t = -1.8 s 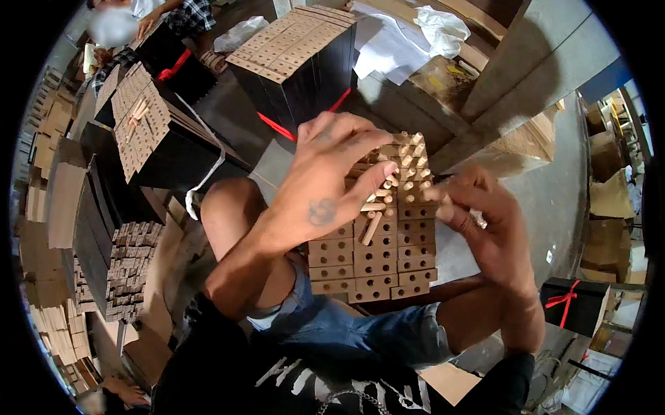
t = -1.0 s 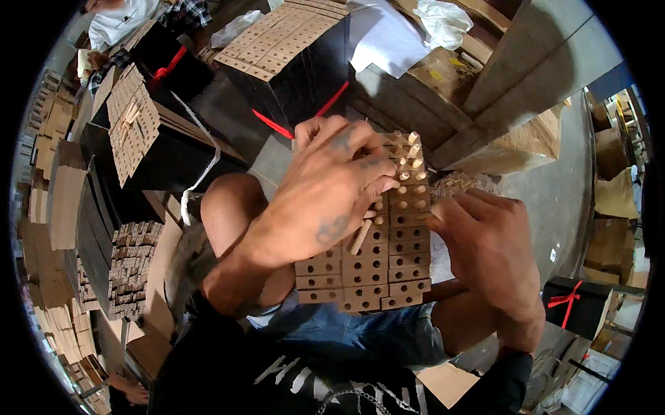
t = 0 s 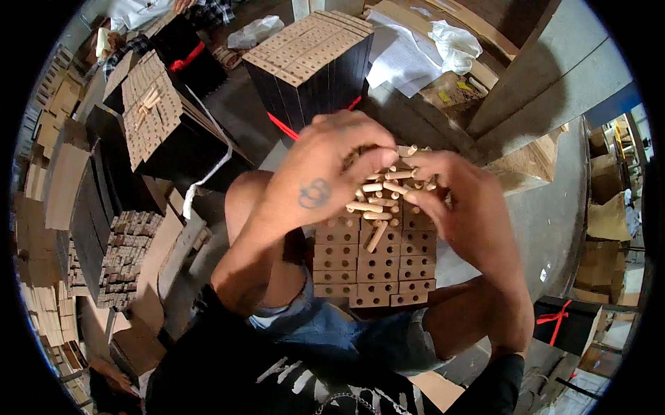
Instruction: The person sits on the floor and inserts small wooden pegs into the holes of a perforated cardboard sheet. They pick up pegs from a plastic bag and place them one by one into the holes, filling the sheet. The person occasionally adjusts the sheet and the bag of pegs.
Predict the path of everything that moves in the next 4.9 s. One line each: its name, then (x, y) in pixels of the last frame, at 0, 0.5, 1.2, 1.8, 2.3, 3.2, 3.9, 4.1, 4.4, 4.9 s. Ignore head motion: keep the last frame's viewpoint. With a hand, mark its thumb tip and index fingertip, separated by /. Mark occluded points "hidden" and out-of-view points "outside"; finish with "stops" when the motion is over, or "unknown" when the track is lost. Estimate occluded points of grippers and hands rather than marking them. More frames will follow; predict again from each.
small wooden peg: (396, 189) (421, 229) hidden hidden hidden hidden hidden hidden hidden hidden
small wooden peg: hidden (370, 178) (430, 204) (431, 234) (432, 240) (428, 246) hidden hidden hidden hidden
small wooden peg: hidden hidden hidden hidden (403, 146) (418, 162) (437, 238) (419, 238) (419, 239) hidden
left hand: (388, 163)/(386, 153) (360, 186)/(365, 168) (421, 213)/(430, 184) (392, 182)/(398, 168) (391, 151)/(390, 140) (402, 171)/(406, 157) (364, 189)/(361, 149) (362, 182)/(363, 151) (357, 181)/(357, 148) (338, 136)/(350, 129)
right hand: (413, 199)/(419, 174) (434, 227)/(437, 214) (437, 224)/(443, 196) (438, 243)/(445, 232) (445, 250)/(449, 247) (438, 243)/(443, 222) (445, 245)/(453, 228) (431, 246)/(438, 231) (430, 249)/(441, 240) (408, 195)/(411, 177)

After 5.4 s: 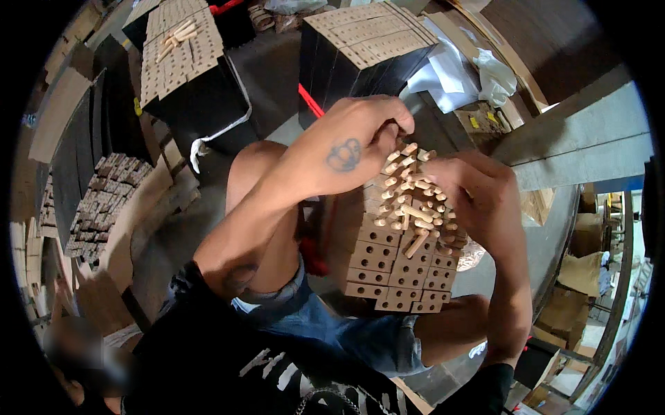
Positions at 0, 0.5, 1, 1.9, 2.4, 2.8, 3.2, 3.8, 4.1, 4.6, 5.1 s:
small wooden peg: (417, 213) (415, 209) (382, 233) (375, 234) stops
small wooden peg: hidden hidden hidden (425, 213) (402, 239) (394, 237) stops
left hand: (388, 130)/(407, 127) (393, 128)/(408, 127) (394, 130)/(408, 127) (396, 135)/(412, 129) (392, 136)/(408, 128) (397, 138)/(410, 130) (394, 139)/(408, 130) (397, 141)/(412, 132) (394, 140)/(412, 130) (392, 141)/(413, 131) (380, 143)/(408, 129)
right hand: (434, 187)/(427, 169) (418, 215)/(421, 198) (392, 250)/(393, 237) (422, 219)/(426, 189) (410, 247)/(419, 235) (403, 252)/(407, 237) (440, 237)/(440, 207) (437, 251)/(444, 238) (438, 259)/(436, 248) (441, 283)/(426, 261) (428, 291)/(417, 272)

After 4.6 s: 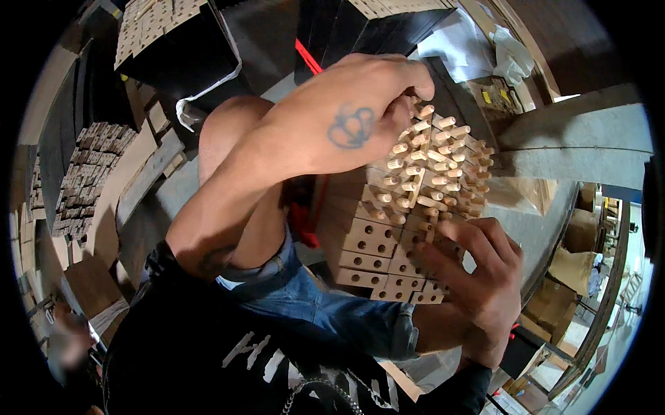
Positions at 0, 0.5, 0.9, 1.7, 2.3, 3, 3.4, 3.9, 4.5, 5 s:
small wooden peg: (431, 202) (431, 202) (431, 202) (431, 202) (452, 230) (469, 255) (460, 254) (463, 256) (454, 255) hidden
small wooden peg: (442, 159) (442, 159) (442, 159) (442, 159) (442, 159) (442, 159) (442, 159) (442, 160) (470, 162) (461, 300)
left hand: (402, 100)/(428, 92) (386, 102)/(422, 89) (387, 103)/(421, 90) (420, 133)/(439, 124) (423, 131)/(452, 126) (424, 141)/(433, 110) (403, 204)/(447, 134) (412, 162)/(430, 145) (449, 165)/(453, 145) (439, 307)/(457, 281)
right hand: (445, 272)/(432, 246) (431, 279)/(420, 258) (448, 257)/(450, 238) (442, 252)/(448, 237) (424, 207)/(434, 196) (470, 260)/(481, 249) (462, 274)/(473, 256) (459, 271)/(474, 257) (456, 297)/(466, 258) (447, 317)/(464, 315)

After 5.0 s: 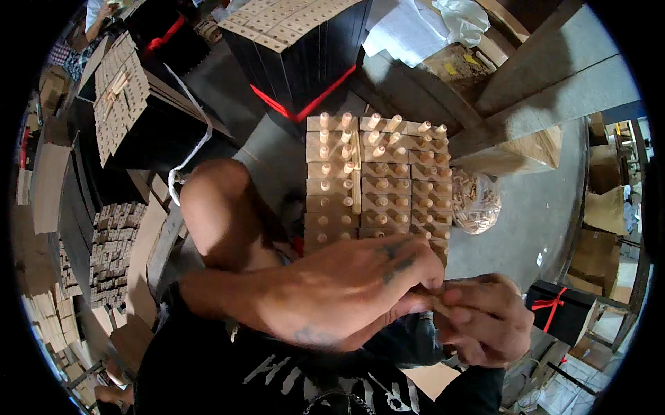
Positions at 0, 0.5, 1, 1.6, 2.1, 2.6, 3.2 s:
small wooden peg: (441, 305) (413, 254) hidden hidden hidden hidden hidden
small wooden peg: (356, 192) hidden hidden (372, 218) stops
left hand: (415, 317)/(428, 287) (360, 164)/(360, 116) (361, 157)/(360, 124) (359, 162)/(369, 137) (380, 149)/(377, 126) (368, 146)/(361, 119) (364, 145)/(352, 117)
right hand: (431, 324)/(447, 320) (436, 266)/(451, 253) (369, 301)/(353, 271) (389, 325)/(378, 292) (386, 326)/(376, 302) (375, 324)/(383, 317) (392, 323)/(398, 313)

